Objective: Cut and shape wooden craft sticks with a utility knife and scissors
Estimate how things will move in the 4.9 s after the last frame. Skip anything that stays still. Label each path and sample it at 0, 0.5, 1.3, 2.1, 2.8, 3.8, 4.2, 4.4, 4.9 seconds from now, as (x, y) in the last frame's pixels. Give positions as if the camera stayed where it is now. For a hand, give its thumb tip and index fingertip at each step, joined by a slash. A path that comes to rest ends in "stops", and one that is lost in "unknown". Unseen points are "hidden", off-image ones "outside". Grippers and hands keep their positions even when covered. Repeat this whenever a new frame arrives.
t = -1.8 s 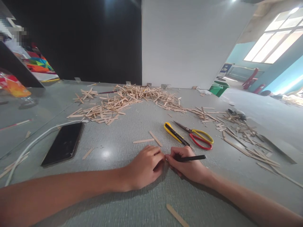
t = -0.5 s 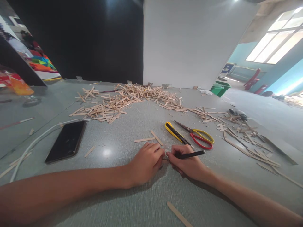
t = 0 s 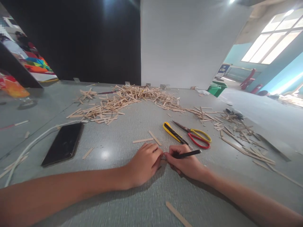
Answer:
black pen: (187, 154) (187, 154) (189, 153) (196, 150) (196, 150) (194, 152) (193, 155) (192, 156) (189, 154)
wooden craft stick: (163, 158) (163, 158) (164, 157) (165, 161) (164, 178) (162, 167) (166, 166) stops
left hand: (159, 157)/(160, 161) (159, 157)/(161, 161) (157, 161)/(160, 165) (160, 161)/(167, 163) (164, 167)/(164, 171) (166, 172)/(163, 156) (174, 185)/(168, 155) stops
right hand: (164, 154)/(174, 163) (164, 155)/(174, 163) (164, 154)/(173, 162) (170, 144)/(176, 155) (169, 145)/(177, 156) (168, 148)/(174, 157) (166, 154)/(172, 158) (166, 154)/(173, 160) (165, 153)/(173, 163)

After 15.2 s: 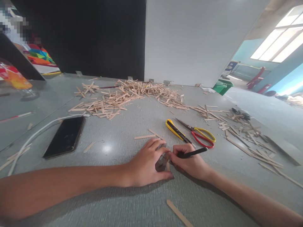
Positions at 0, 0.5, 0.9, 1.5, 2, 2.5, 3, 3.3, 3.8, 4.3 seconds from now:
black pen: (192, 153) (192, 152) (193, 154) (192, 154) (192, 154) (192, 153) (199, 155) (183, 136) (161, 133) (161, 133)
yellow utility knife: (178, 131) (178, 131) (178, 131) (178, 131) (178, 131) (178, 131) (178, 131) (178, 131) (177, 130) (187, 132)
left hand: (173, 181)/(171, 153) (173, 181)/(171, 153) (173, 180)/(171, 153) (174, 181)/(171, 154) (173, 181)/(172, 154) (173, 180)/(172, 153) (173, 181)/(171, 153) (169, 174)/(166, 154) (171, 171)/(169, 154) (161, 160)/(167, 156)
right hand: (170, 156)/(179, 164) (170, 156)/(180, 163) (169, 155)/(178, 163) (167, 155)/(178, 163) (168, 156)/(178, 164) (168, 155)/(179, 164) (170, 149)/(175, 154) (177, 139)/(180, 128) (183, 136)/(181, 136) (194, 140)/(195, 143)

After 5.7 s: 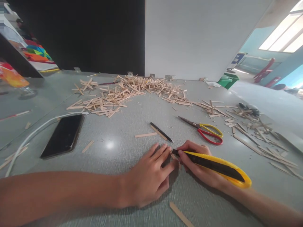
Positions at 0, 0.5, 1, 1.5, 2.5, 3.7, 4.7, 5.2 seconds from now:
yellow utility knife: (213, 165) (211, 164) (211, 164) (212, 173) (220, 187) (216, 174) (219, 178) (223, 182)
left hand: (168, 177)/(178, 164) (169, 178)/(178, 163) (169, 177)/(178, 162) (169, 182)/(178, 171) (170, 182)/(178, 170) (172, 188)/(181, 165) (172, 187)/(183, 171) (170, 185)/(184, 166)
right hand: (178, 151)/(180, 157) (178, 152)/(179, 157) (178, 152)/(179, 157) (179, 154)/(179, 160) (180, 159)/(186, 167) (178, 156)/(179, 159) (179, 157)/(181, 164) (180, 157)/(186, 166)

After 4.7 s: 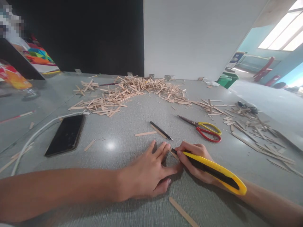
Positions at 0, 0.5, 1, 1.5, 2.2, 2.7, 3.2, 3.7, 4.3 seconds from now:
left hand: (171, 182)/(181, 166) (169, 180)/(182, 162) (171, 184)/(181, 165) (171, 187)/(176, 169) (175, 193)/(185, 168) (178, 194)/(188, 165) (172, 187)/(189, 164) (171, 190)/(189, 165) (172, 190)/(188, 165)
right hand: (177, 153)/(180, 159) (178, 153)/(184, 162) (179, 152)/(180, 159) (177, 152)/(179, 158) (177, 151)/(179, 158) (178, 152)/(184, 161) (179, 153)/(186, 163) (180, 149)/(184, 158) (178, 149)/(182, 158)

